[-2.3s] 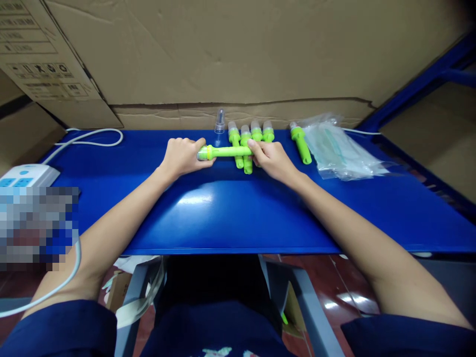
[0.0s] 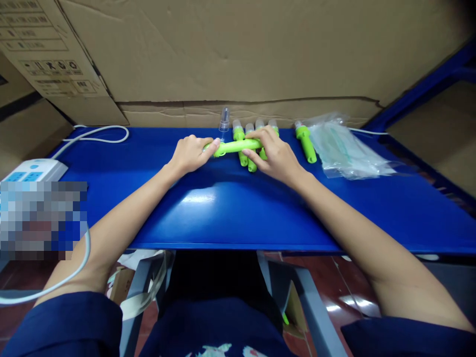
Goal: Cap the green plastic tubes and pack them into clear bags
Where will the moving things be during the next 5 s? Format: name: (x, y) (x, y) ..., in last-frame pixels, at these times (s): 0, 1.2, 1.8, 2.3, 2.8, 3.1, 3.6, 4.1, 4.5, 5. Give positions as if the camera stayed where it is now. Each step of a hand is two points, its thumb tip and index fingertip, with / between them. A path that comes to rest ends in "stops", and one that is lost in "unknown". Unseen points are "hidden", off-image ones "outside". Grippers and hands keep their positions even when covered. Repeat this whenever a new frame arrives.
green plastic tube: (232, 147) (234, 156) (234, 155) (233, 154) (236, 150) (236, 154) (233, 146) (235, 148) (225, 154) (230, 155)
left hand: (219, 141)/(209, 155) (217, 143)/(206, 158) (220, 143)/(209, 152) (222, 143)/(209, 151) (230, 160)/(220, 143) (225, 155)/(217, 150) (227, 154)/(216, 139) (212, 144)/(209, 137) (214, 154)/(216, 149) (222, 159)/(229, 154)
right hand: (241, 151)/(241, 139) (237, 158)/(242, 157) (241, 153)/(246, 165) (242, 154)/(245, 165) (244, 145)/(250, 154) (238, 155)/(247, 156) (242, 147)/(249, 146) (235, 156)/(240, 150) (222, 178)/(220, 164) (234, 130)/(234, 124)

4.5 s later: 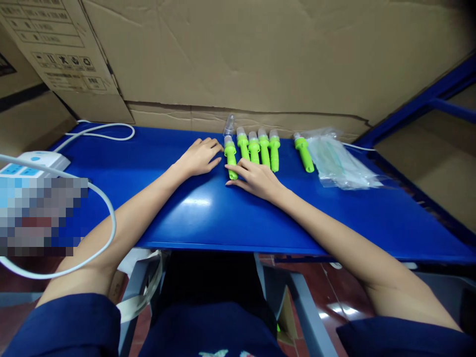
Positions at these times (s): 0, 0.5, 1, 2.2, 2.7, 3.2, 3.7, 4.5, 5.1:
green plastic tube: (304, 153) (304, 153) (304, 153) (307, 154) (303, 151) (292, 133) (256, 143) (265, 143) (264, 146)
clear plastic cap: (230, 125) (230, 125) (226, 123) (294, 143) (292, 139) (290, 128) (248, 156) (215, 132) (216, 129)
left hand: (218, 157)/(220, 152) (227, 162)/(232, 158) (232, 168)/(234, 163) (231, 167)/(234, 162) (232, 167)/(235, 163) (230, 161)/(235, 154) (262, 159)/(246, 151) (212, 115)/(207, 128) (212, 111)/(209, 125)
right hand: (225, 181)/(223, 167) (240, 135)/(239, 130) (224, 124)/(228, 126) (288, 140)/(296, 146) (288, 135)/(289, 143) (278, 128)/(279, 134) (234, 166)/(238, 157) (251, 147)/(260, 152) (250, 152)/(259, 129)

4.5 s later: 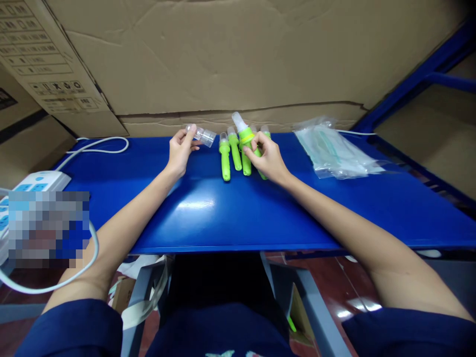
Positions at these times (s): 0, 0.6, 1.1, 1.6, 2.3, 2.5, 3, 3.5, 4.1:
green plastic tube: (249, 142) (248, 146) (244, 151) (240, 156) (241, 151) (236, 152) (219, 141) (223, 145) (224, 146)
clear plastic cap: (202, 136) (203, 133) (204, 132) (214, 141) (217, 154) (215, 154) (191, 146) (196, 148) (198, 147)
left hand: (196, 121)/(195, 133) (195, 117)/(197, 130) (197, 118)/(198, 130) (216, 133)/(209, 137) (223, 159)/(219, 151) (226, 164)/(217, 146) (203, 149)/(194, 144) (210, 152)/(199, 146) (215, 153)/(200, 145)
right hand: (238, 147)/(249, 151) (237, 152)/(245, 128) (238, 153)/(234, 143) (231, 162)/(230, 142) (232, 155)/(226, 148) (229, 157)/(221, 145) (244, 148)/(240, 136) (247, 148)/(243, 144) (251, 140)/(245, 147)

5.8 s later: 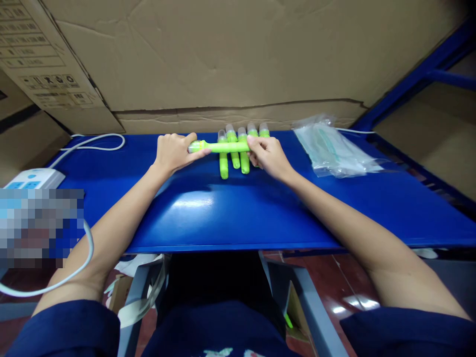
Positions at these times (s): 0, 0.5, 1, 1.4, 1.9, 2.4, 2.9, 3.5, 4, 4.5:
green plastic tube: (221, 147) (220, 141) (222, 148) (220, 145) (220, 152) (220, 150) (217, 162) (210, 173) (210, 172) (207, 165)
clear plastic cap: (192, 148) (192, 144) (193, 150) (193, 146) (194, 153) (192, 149) (199, 155) (204, 153) (207, 151) (204, 144)
left hand: (209, 148)/(192, 147) (209, 145)/(190, 144) (211, 157)/(192, 148) (206, 152)/(191, 146) (207, 159)/(194, 152) (208, 158)/(192, 146) (208, 165)/(208, 151) (205, 167)/(218, 151) (200, 160)/(215, 151) (194, 152)/(209, 141)
right hand: (247, 136)/(250, 158) (238, 143)/(241, 136) (243, 147)/(248, 155) (245, 140)/(244, 150) (235, 156)/(235, 152) (234, 154)/(236, 149) (223, 173)/(218, 161) (212, 194)/(204, 186) (211, 195)/(202, 185) (208, 193)/(203, 181)

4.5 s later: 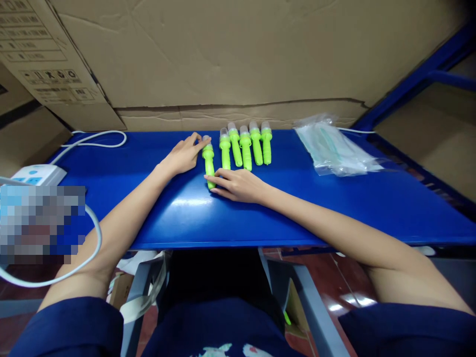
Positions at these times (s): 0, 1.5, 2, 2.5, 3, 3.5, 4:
green plastic tube: (209, 163) (204, 148) (204, 146) (202, 146) (201, 145) (198, 145) (195, 146)
clear plastic cap: (206, 142) (200, 132) (200, 130) (199, 129) (200, 129) (196, 128) (189, 129)
green plastic tube: (246, 149) (247, 147) (244, 143) (241, 143) stops
green plastic tube: (257, 144) (260, 136) (258, 140) (253, 141) (248, 140) stops
green plastic tube: (267, 143) (267, 143) (271, 131) (263, 134) (258, 142) stops
left hand: (197, 150)/(211, 139) (224, 174)/(224, 150) (222, 169)/(222, 147) (220, 171)/(221, 149) (219, 171)/(219, 148) (214, 159)/(215, 142) (210, 151)/(213, 142)
right hand: (211, 191)/(205, 178) (236, 174)/(232, 147) (237, 162)/(234, 141) (237, 154)/(233, 144) (263, 132)/(267, 118) (318, 138)/(350, 125) (317, 137)/(347, 120)

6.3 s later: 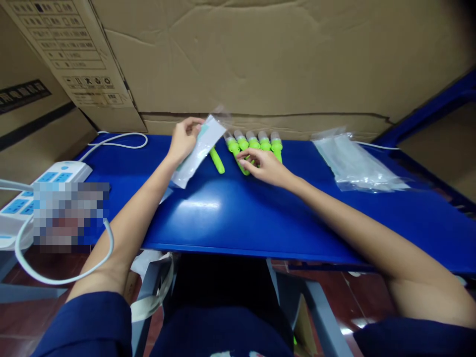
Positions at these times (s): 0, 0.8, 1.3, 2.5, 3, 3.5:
green plastic tube: (213, 154) (217, 159) (266, 144) (260, 151) (255, 152) (240, 162)
clear plastic cap: hidden (209, 140) (296, 126) (287, 138) (284, 139) (262, 143)
clear plastic bag: (197, 154) (178, 158) (209, 164) (217, 177) (218, 175) (230, 173)
left hand: (203, 125)/(204, 124) (194, 154)/(182, 143) (218, 165)/(220, 150) (236, 169)/(233, 158) (231, 160)/(238, 143) (246, 163)/(239, 156)
right hand: (234, 163)/(234, 161) (202, 153)/(214, 152) (268, 128)/(276, 131) (269, 137)/(267, 135) (270, 138)/(270, 138) (257, 138)/(259, 131)

